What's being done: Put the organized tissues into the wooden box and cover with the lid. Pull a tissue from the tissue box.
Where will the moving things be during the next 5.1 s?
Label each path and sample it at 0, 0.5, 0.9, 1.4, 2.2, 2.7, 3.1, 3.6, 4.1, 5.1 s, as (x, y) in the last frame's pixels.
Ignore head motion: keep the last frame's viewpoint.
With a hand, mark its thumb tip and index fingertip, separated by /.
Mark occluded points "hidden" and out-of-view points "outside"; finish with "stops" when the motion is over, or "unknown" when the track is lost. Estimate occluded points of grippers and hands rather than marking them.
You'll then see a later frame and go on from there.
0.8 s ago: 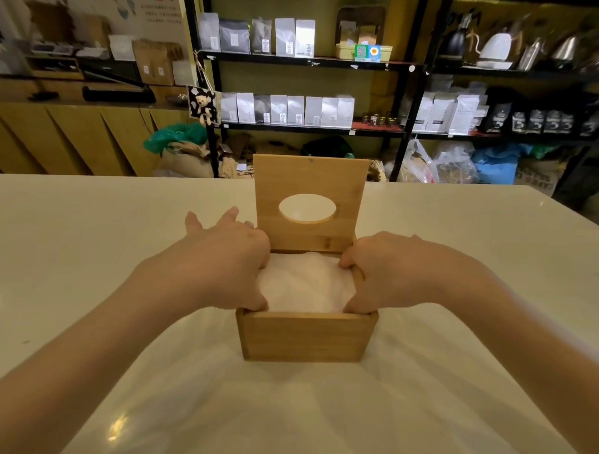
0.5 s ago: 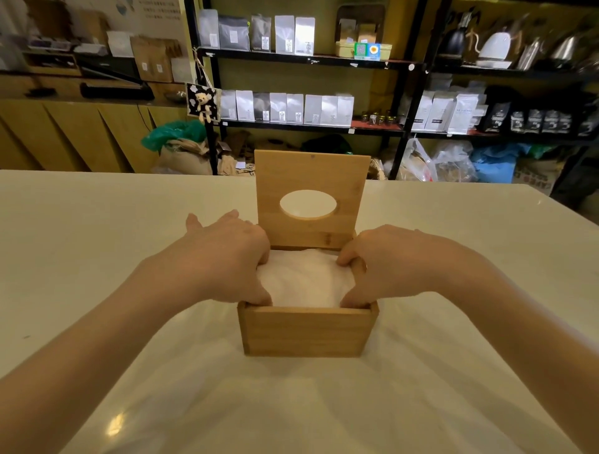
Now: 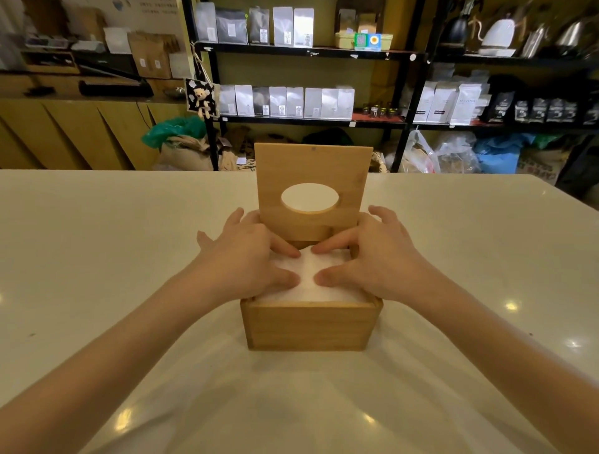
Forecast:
wooden lid with oval slot: (311, 194) (311, 194) (311, 194) (311, 194) (313, 255) (312, 262) (314, 268) stops
stack of white tissues: (309, 277) (313, 278) (321, 273) (321, 273) (321, 273) (321, 273) (321, 273) hidden hidden hidden
left hand: (303, 274)/(304, 249) (299, 277)/(302, 257) (305, 248)/(306, 212) (316, 175)/(287, 86) (295, 310)/(297, 250) (290, 327)/(298, 274) (293, 278)/(302, 205) (303, 290)/(303, 219) (300, 289)/(303, 220) (308, 267)/(313, 225)
right hand: (308, 274)/(306, 243) (322, 281)/(311, 251) (338, 252)/(327, 224) (320, 181)/(336, 110) (336, 321)/(329, 254) (347, 327)/(337, 274) (351, 251)/(315, 225) (287, 264)/(283, 265) (282, 266)/(283, 274) (304, 205)/(293, 217)

